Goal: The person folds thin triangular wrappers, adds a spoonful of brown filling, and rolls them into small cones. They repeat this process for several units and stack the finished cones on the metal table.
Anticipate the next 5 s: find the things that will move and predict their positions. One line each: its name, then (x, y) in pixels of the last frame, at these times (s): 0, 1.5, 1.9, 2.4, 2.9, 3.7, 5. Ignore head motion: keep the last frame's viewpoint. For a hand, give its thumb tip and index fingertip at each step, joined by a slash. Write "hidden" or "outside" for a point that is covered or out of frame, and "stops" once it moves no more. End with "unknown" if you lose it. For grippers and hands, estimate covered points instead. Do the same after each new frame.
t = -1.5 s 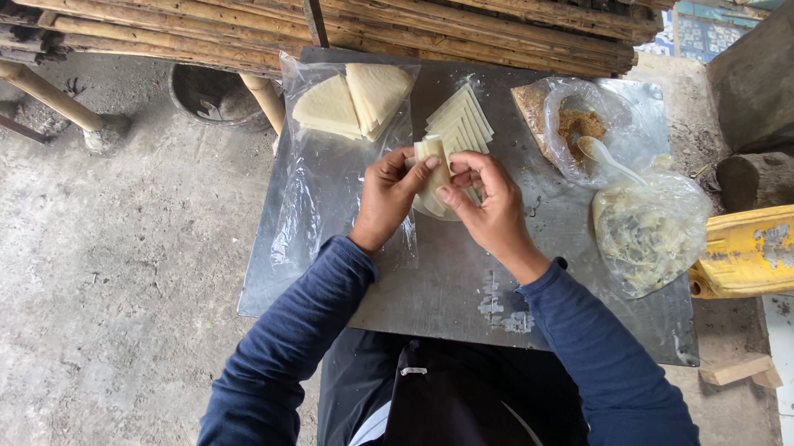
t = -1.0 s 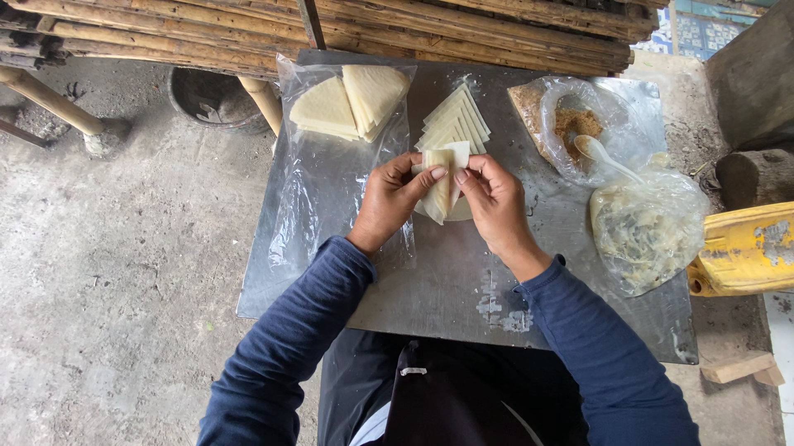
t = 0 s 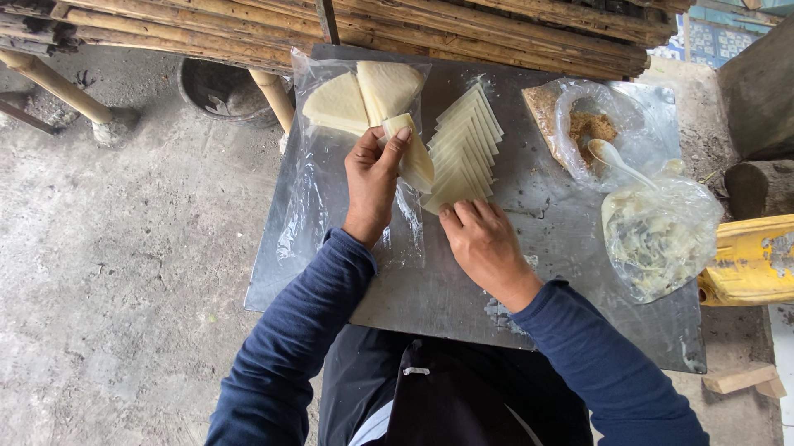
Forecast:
small stack of triangular wrappers: (412, 155) (437, 173) (415, 153) (415, 154) (418, 157) (457, 184) (418, 157)
thin triangular wrapper: hidden (495, 161) (460, 196) (452, 203) (450, 210) (453, 228) hidden
thin triangular wrapper: hidden hidden hidden hidden hidden (464, 177) (451, 217)
left hand: (402, 134)/(404, 127) (437, 154)/(437, 148) (408, 134)/(408, 127) (409, 133)/(409, 128) (414, 137)/(415, 130) (458, 181)/(464, 167) (417, 140)/(417, 132)
right hand: (452, 226)/(446, 208) (509, 159)/(506, 156) (463, 211)/(461, 201) (452, 227)/(449, 216) (448, 236)/(447, 227) (468, 193)/(477, 175) (455, 241)/(450, 225)

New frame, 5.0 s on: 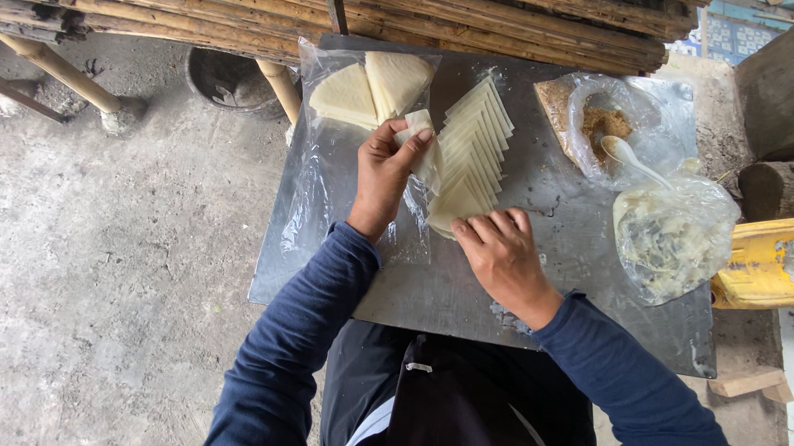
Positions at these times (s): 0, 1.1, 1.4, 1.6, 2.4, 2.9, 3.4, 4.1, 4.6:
small stack of triangular wrappers: (424, 151) (467, 190) (453, 169) (425, 151) (429, 151) (441, 157) (487, 190) (456, 238) (451, 240)
thin triangular wrapper: (458, 213) (459, 231) (459, 231) (459, 231) hidden hidden hidden hidden hidden
thin triangular wrapper: hidden (488, 179) (510, 177) (482, 207) (453, 226) (452, 238) (452, 238) hidden hidden
left hand: (424, 133)/(424, 125) (470, 186)/(478, 167) (444, 152)/(449, 144) (422, 130)/(425, 126) (424, 132)/(427, 127) (429, 137)/(438, 131) (450, 153)/(469, 168) (421, 125)/(438, 140) (459, 223)/(453, 154)
right hand: (461, 238)/(456, 222) (479, 200)/(488, 178) (521, 177)/(524, 176) (487, 205)/(488, 197) (456, 255)/(449, 246) (452, 245)/(457, 217) (497, 193)/(499, 184) (458, 250)/(456, 238) (447, 264)/(445, 252)

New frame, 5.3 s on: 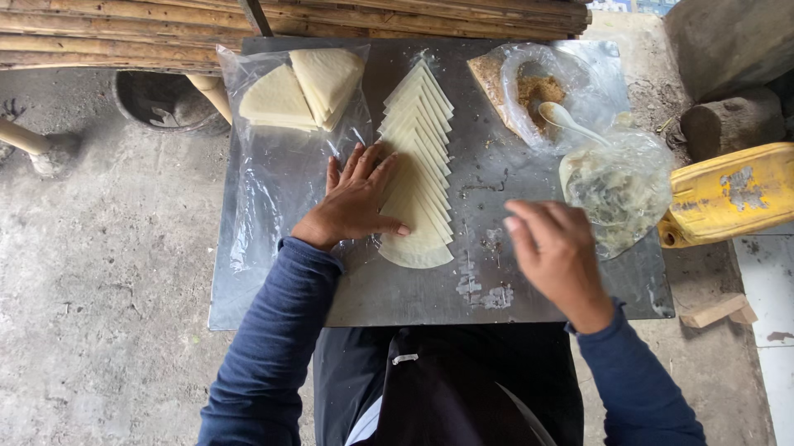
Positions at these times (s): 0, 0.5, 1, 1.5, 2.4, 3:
right hand: (510, 221)/(512, 206) (627, 206)/(626, 183) (617, 204)/(613, 175) (639, 204)/(632, 187) (666, 185)/(685, 175) (665, 206)/(656, 201)

